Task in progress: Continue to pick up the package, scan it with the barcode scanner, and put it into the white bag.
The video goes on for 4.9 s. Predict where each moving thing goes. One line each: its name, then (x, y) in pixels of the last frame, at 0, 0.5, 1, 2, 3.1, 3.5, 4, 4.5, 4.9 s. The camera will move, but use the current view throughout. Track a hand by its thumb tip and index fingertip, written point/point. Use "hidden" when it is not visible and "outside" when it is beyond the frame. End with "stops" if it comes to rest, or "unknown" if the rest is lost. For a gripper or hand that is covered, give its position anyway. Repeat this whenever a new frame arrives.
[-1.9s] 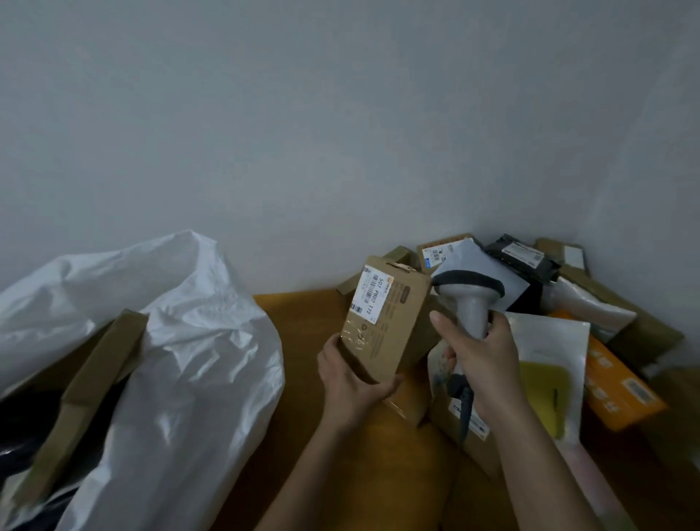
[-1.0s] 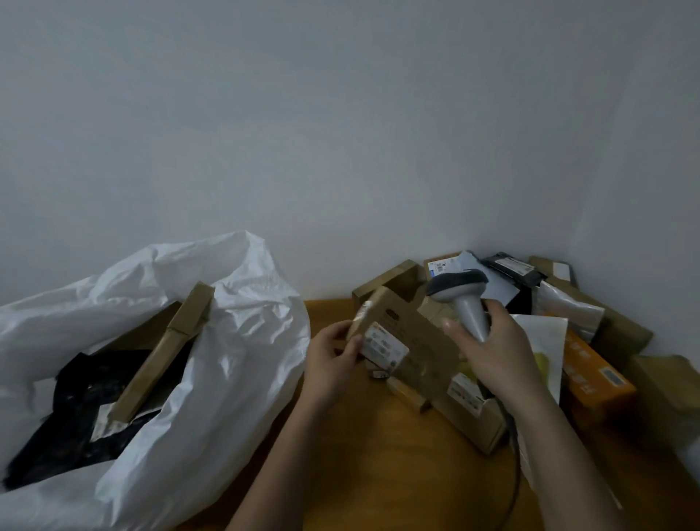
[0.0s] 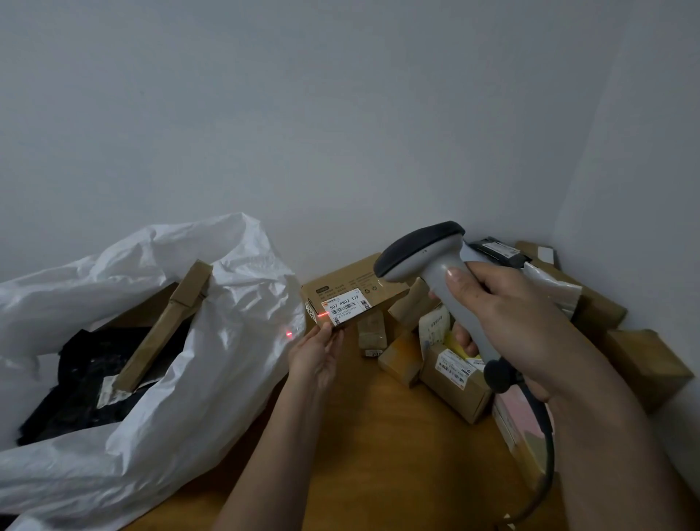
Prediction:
gray barcode scanner: (440, 274) (407, 272) (355, 247) (425, 250) (435, 258) (451, 252) (448, 256) (422, 252) (412, 247)
flat brown box with white label: (352, 292) (345, 287) (208, 243) (182, 318) stops
small box with purple-marked label: (372, 332) (372, 332) (372, 332) (372, 332) (368, 317) (378, 282) (395, 288) (356, 299) (331, 300)
left hand: (332, 327)/(332, 322) (324, 318)/(324, 315) (202, 280)/(173, 287) (349, 298)/(346, 297) (371, 316)/(359, 323) (354, 288)/(379, 286) (365, 290)/(387, 295) (338, 308)/(332, 306) (329, 320)/(320, 314)
right hand: (446, 265)/(431, 283) (408, 264)/(399, 288) (362, 238)/(347, 265) (431, 245)/(424, 266) (438, 255)/(429, 266) (433, 256)/(445, 257) (414, 265)/(445, 258) (422, 247)/(411, 271) (416, 240)/(400, 264)

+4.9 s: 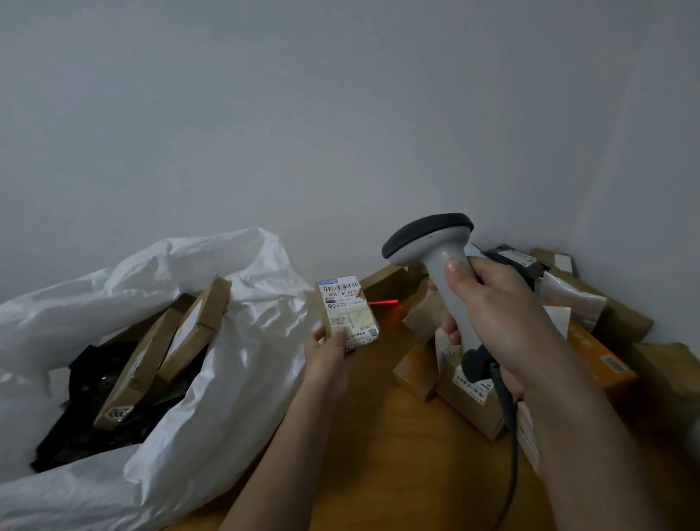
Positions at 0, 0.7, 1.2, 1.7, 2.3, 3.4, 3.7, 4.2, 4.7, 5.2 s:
gray barcode scanner: (443, 263) (410, 248) (343, 267) (431, 271) (485, 268) (493, 279) (490, 284) (468, 293) (471, 292) (463, 276)
small box with purple-marked label: (346, 312) (338, 298) (178, 277) (189, 297) stops
brown box with orange tape: (417, 371) (417, 371) (417, 371) (417, 371) (420, 370) (408, 308) (408, 294) (417, 342) (375, 319) (375, 320)
left hand: (345, 334)/(336, 327) (334, 320)/(318, 310) (178, 289)/(170, 305) (303, 280)/(301, 277) (417, 382)/(408, 357) (367, 310)/(400, 325) (363, 304)/(408, 311) (382, 340)/(377, 309) (360, 338)/(353, 332) (359, 345)/(351, 335)
right hand: (449, 256)/(430, 281) (415, 243)/(400, 268) (347, 262)/(336, 283) (436, 265)/(424, 291) (487, 264)/(477, 278) (468, 284)/(485, 285) (451, 284)/(478, 292) (434, 317)/(462, 303) (468, 284)/(462, 303) (471, 266)/(452, 286)

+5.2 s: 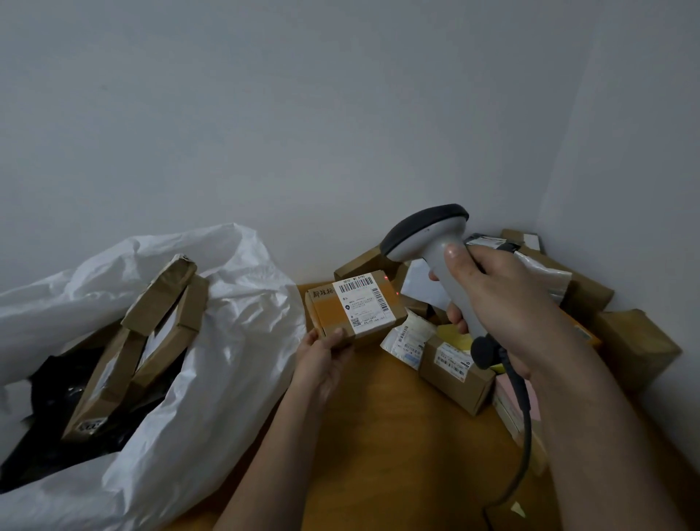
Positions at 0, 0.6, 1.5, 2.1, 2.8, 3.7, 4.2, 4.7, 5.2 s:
gray barcode scanner: (441, 254) (413, 245) (369, 220) (267, 218) (294, 260) (439, 259) (443, 269) (455, 252) (442, 264)
brown box with orange tape: (355, 307) (342, 300) (313, 282) (249, 274) (79, 370) stops
brown box with 010 label: (359, 331) (359, 331) (359, 331) (359, 331) (359, 331) (371, 312) (369, 324) (393, 269) (396, 288)
left hand: (341, 332)/(332, 323) (326, 327)/(323, 321) (294, 316)/(292, 308) (210, 318)/(199, 308) (166, 324)/(157, 312) (368, 326)/(357, 300) (374, 326)/(348, 324) (367, 274)/(390, 286) (399, 298)/(400, 303)
right hand: (449, 243)/(431, 265) (420, 230)/(408, 261) (372, 206)/(368, 236) (270, 205)/(269, 242) (298, 246)/(294, 281) (432, 262)/(435, 270) (437, 270)/(439, 278) (431, 255)/(449, 255) (410, 283)/(442, 265)

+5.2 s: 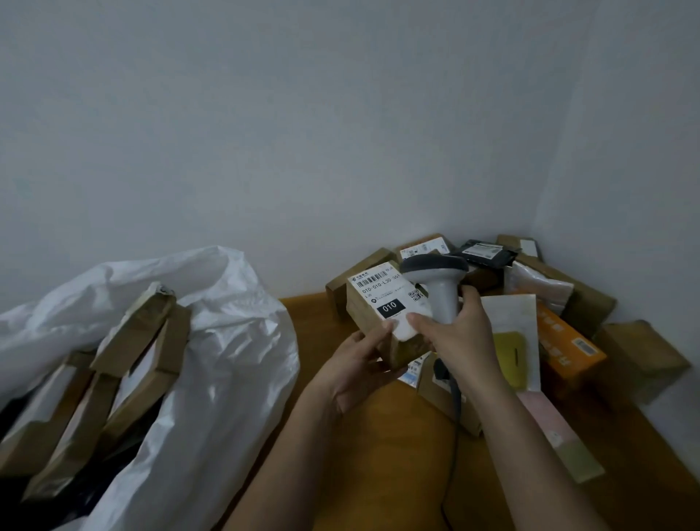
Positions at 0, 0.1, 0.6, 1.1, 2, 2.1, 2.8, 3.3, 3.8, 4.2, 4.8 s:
gray barcode scanner: (440, 288) (432, 292) (434, 272) (435, 280) (295, 373) (268, 384) (230, 421) (484, 383) (652, 354) (667, 368) (585, 331)
brown box with 010 label: (390, 311) (381, 314) (351, 320) (343, 326) (104, 365) (44, 378) (20, 438) stops
pink and yellow box: (561, 436) (561, 436) (561, 436) (561, 436) (561, 436) (561, 436) (561, 436) (561, 436) (561, 436) (595, 414) (524, 392)
left hand: (394, 325)/(395, 327) (389, 332)/(385, 327) (349, 343)/(345, 342) (340, 352)/(331, 352) (79, 429)/(25, 427) (28, 438)/outside (62, 439)/(40, 407) (320, 382)/(317, 354) (555, 429)/(526, 405) (598, 455)/(532, 420) (451, 394)/(439, 392)
right hand: (406, 309)/(440, 287) (412, 298)/(426, 298) (444, 263)/(425, 286) (447, 269)/(428, 301) (300, 361)/(291, 395) (274, 371)/(264, 409) (233, 411)/(226, 428) (494, 370)/(473, 394) (660, 342)/(641, 364) (675, 357)/(653, 372) (581, 324)/(574, 340)

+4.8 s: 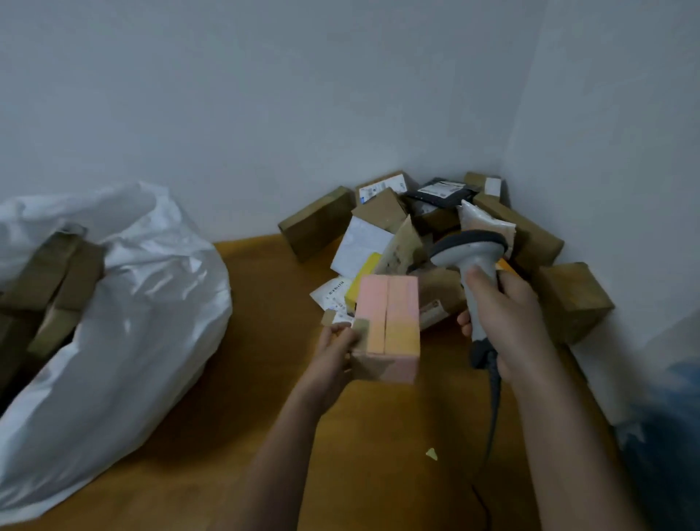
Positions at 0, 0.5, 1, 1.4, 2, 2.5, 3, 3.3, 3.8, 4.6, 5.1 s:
gray barcode scanner: (475, 269) (398, 262) (364, 247) (398, 241) (396, 215) (355, 199) (377, 194) (378, 194) (294, 239) (195, 271) (211, 263)
pink and yellow box: (386, 326) (324, 272) (298, 267) (314, 238) (292, 243) (277, 252) (283, 253) (284, 254) (89, 272) outside outside
left hand: (360, 329)/(356, 327) (288, 303)/(312, 287) (289, 283)/(300, 282) (269, 255)/(311, 253) (266, 258)/(264, 249) (248, 262)/(242, 252) (256, 265)/(250, 254) (253, 267)/(250, 257) (65, 320)/(8, 304) outside outside
right hand: (470, 262)/(464, 279) (360, 272)/(393, 268) (325, 272)/(371, 243) (353, 252)/(402, 234) (403, 202)/(389, 235) (359, 189)/(354, 229) (381, 178)/(375, 225) (383, 178)/(370, 219) (260, 267)/(266, 268) (153, 295)/(187, 268) (177, 290)/(209, 262)

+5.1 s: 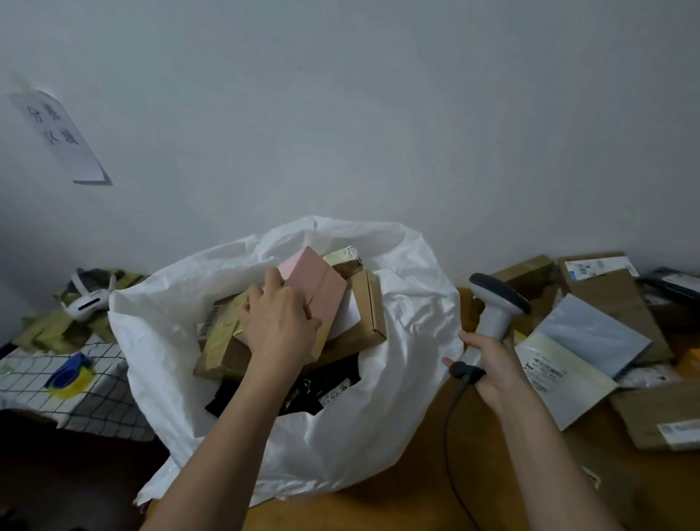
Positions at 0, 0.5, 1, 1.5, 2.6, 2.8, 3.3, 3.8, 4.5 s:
gray barcode scanner: (494, 315) (476, 297) (509, 232) (464, 201) (370, 211) (371, 213) (372, 212) (362, 78) (381, 28)
pink and yellow box: (308, 296) (299, 296) (303, 301) (316, 321) (319, 332) stops
large white woven bag: (287, 356) (284, 355) (288, 345) (289, 347) (291, 346) (301, 343) (305, 339) (305, 283) (291, 285)
left hand: (320, 318)/(302, 316) (311, 317)/(291, 313) (311, 320)/(298, 314) (299, 308)/(292, 321) (122, 294)/(128, 303) (138, 282)/(132, 276) (190, 271)/(183, 271) (124, 168)/(128, 193) (129, 211)/(130, 233)
right hand: (455, 334)/(481, 313) (434, 315)/(461, 297) (447, 270)/(507, 222) (414, 249)/(454, 190) (333, 260)/(364, 205) (340, 255)/(365, 217) (338, 246)/(367, 210) (312, 124)/(363, 84) (322, 74)/(384, 35)

